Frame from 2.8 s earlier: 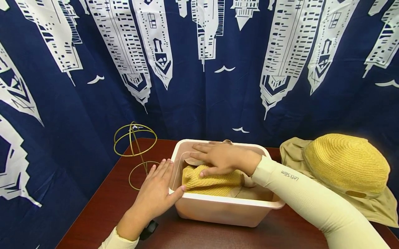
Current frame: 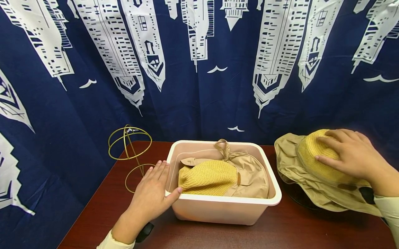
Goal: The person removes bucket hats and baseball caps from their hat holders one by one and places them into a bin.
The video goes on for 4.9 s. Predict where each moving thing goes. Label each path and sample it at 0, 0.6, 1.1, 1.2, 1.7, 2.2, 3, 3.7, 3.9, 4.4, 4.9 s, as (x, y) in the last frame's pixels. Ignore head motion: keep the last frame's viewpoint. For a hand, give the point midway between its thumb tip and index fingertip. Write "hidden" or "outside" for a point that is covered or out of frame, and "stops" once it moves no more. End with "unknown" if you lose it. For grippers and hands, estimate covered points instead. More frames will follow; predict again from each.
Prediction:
yellow straw bucket hat with khaki brim: (327, 169) (326, 168) (327, 167) (327, 167) (328, 167) (327, 164) (322, 139) (300, 121) (291, 120) (253, 114) (229, 122)
right hand: (322, 149) (325, 153) (324, 153) (324, 153) (323, 154) (322, 152) (325, 136) (298, 123) (288, 121) (257, 119) (226, 136)

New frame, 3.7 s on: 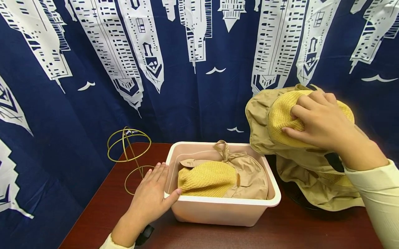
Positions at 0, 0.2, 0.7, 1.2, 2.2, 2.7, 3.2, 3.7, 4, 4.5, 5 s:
yellow straw bucket hat with khaki brim: (296, 122) (287, 121) (255, 116) (232, 125) (210, 151) (209, 151) (211, 145) (214, 148) (214, 150) (209, 156) (208, 162)
right hand: (296, 124) (286, 122) (255, 119) (224, 137) (200, 165) (199, 179) (206, 157) (214, 130) (209, 130) (202, 155) (197, 173)

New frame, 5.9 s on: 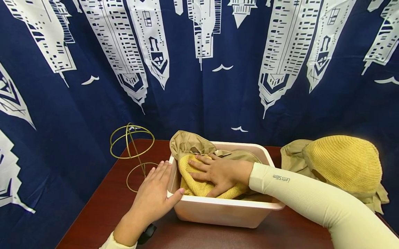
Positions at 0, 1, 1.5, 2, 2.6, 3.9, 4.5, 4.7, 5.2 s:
yellow straw bucket hat with khaki brim: (211, 172) (212, 174) (216, 176) (218, 177) (217, 181) (219, 180) (216, 182) (217, 180) (219, 178)
right hand: (202, 185) (175, 144) (195, 160) (194, 168) (195, 178) (192, 171) (194, 174) (194, 164) (214, 149)

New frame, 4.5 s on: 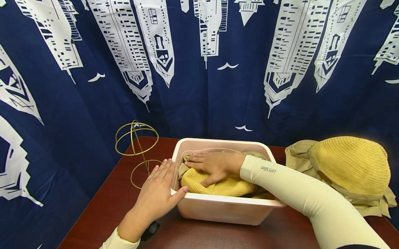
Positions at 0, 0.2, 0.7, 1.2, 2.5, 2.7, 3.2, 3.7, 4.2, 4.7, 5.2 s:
yellow straw bucket hat with khaki brim: (347, 169) (347, 169) (347, 169) (347, 169) (347, 169) (347, 169) (347, 169) (347, 169) (347, 169) (347, 169) (352, 179)
right hand: (198, 173) (198, 163) (219, 148) (244, 150) (258, 147) (252, 151) (247, 158) (261, 139) (314, 141) (336, 150) (336, 155)

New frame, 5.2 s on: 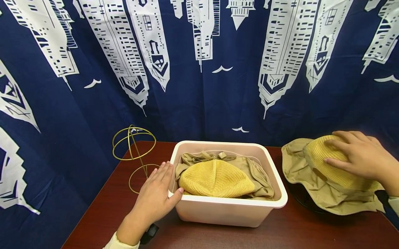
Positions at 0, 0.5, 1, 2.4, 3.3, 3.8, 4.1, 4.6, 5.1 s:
yellow straw bucket hat with khaki brim: (335, 172) (338, 172) (337, 168) hidden (239, 122) (227, 126) (225, 129) (220, 136) (221, 147)
right hand: (330, 153) (331, 152) (331, 150) (326, 121) (250, 112) (232, 121) (229, 130) (220, 148) (217, 169)

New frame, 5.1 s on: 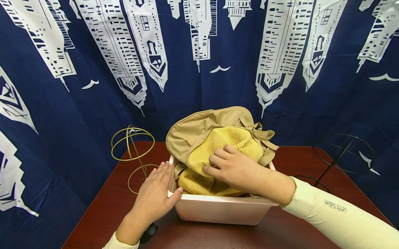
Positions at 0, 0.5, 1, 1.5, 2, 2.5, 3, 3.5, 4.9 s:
yellow straw bucket hat with khaki brim: (219, 146) (219, 144) (221, 138) (217, 141) (216, 146) (215, 146) (216, 147) (217, 156) (217, 166)
right hand: (216, 168) (217, 182) (227, 130) (224, 144) (223, 142) (219, 147) (223, 145) (216, 137) (204, 165)

